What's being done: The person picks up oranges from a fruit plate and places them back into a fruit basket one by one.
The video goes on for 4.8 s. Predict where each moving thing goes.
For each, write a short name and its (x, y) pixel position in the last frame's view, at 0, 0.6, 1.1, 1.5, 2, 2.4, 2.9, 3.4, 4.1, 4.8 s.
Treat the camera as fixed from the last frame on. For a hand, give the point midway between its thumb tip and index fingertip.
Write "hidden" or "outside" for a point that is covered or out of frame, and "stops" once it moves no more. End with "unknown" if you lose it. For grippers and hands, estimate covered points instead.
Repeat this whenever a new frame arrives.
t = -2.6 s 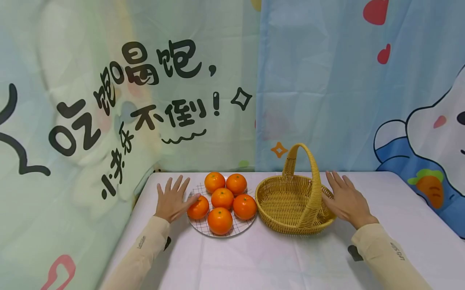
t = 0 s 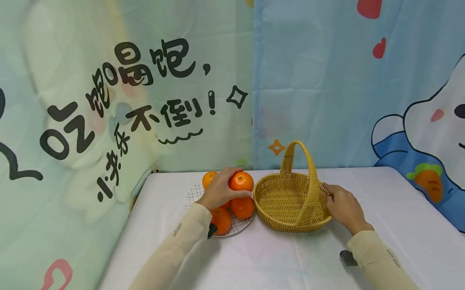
orange: (241, 184) (273, 194) (281, 201) (281, 205) stops
left hand: (262, 177) (292, 188) (298, 196) (300, 200) (299, 204) (297, 202) (275, 193) (248, 201) (239, 211) (241, 210)

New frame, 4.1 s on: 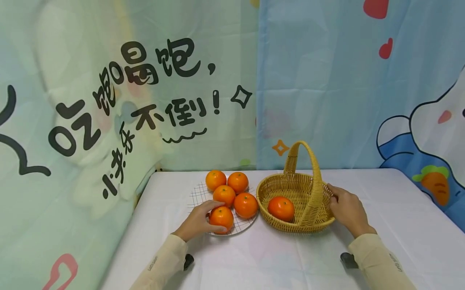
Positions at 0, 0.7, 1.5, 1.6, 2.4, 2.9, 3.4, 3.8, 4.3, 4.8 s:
orange: (222, 219) (223, 218) (258, 194) (264, 192) (300, 190) (316, 206) (320, 211) (320, 212) (318, 213) (317, 214)
left hand: (241, 211) (243, 210) (275, 187) (281, 186) (317, 186) (330, 204) (333, 210) (338, 209) (334, 210) (331, 210)

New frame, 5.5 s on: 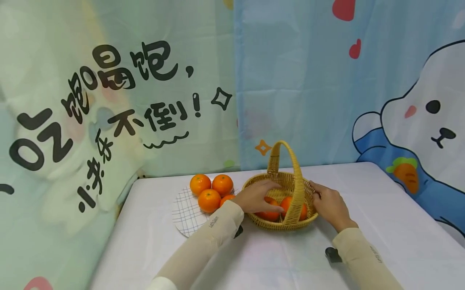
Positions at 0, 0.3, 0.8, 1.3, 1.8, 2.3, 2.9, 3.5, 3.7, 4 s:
orange: (209, 201) (209, 201) (209, 201) (209, 201) (210, 201) (209, 201) (209, 198) (216, 186) (223, 182) (235, 180)
left hand: (294, 194) (281, 191) (250, 187) (235, 188) (230, 193) (230, 194) (229, 191) (236, 179) (242, 176) (253, 174)

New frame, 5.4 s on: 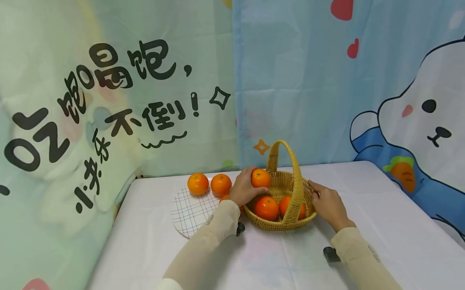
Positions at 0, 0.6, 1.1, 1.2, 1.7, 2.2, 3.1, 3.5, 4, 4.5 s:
orange: (260, 180) (282, 181) (282, 182) (282, 182) (283, 182) (282, 188) stops
left hand: (276, 175) (297, 176) (299, 177) (298, 177) (300, 178) (299, 181) (280, 172) (262, 165) (232, 165) (220, 169)

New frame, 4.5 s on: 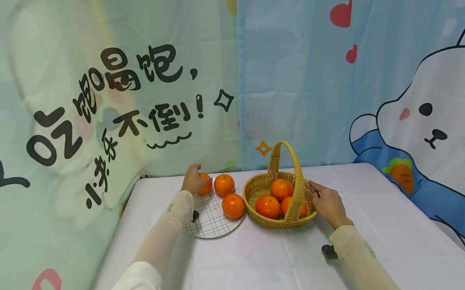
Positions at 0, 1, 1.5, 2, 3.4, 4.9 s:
orange: (203, 184) (202, 183) (203, 183) (201, 183) (221, 167) (257, 176)
left hand: (223, 170) (221, 177) (222, 178) (220, 179) (239, 164) (273, 172)

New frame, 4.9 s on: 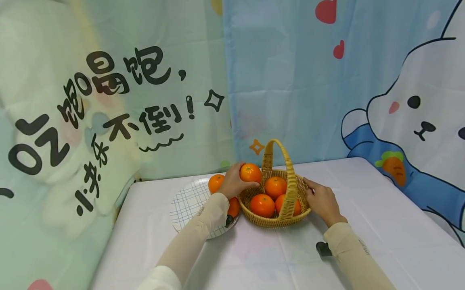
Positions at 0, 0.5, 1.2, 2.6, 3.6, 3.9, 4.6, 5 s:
orange: (251, 175) (254, 178) (258, 181) (264, 187) stops
left hand: (267, 170) (269, 173) (274, 177) (267, 174) (250, 170) (245, 168) (238, 171) (237, 175)

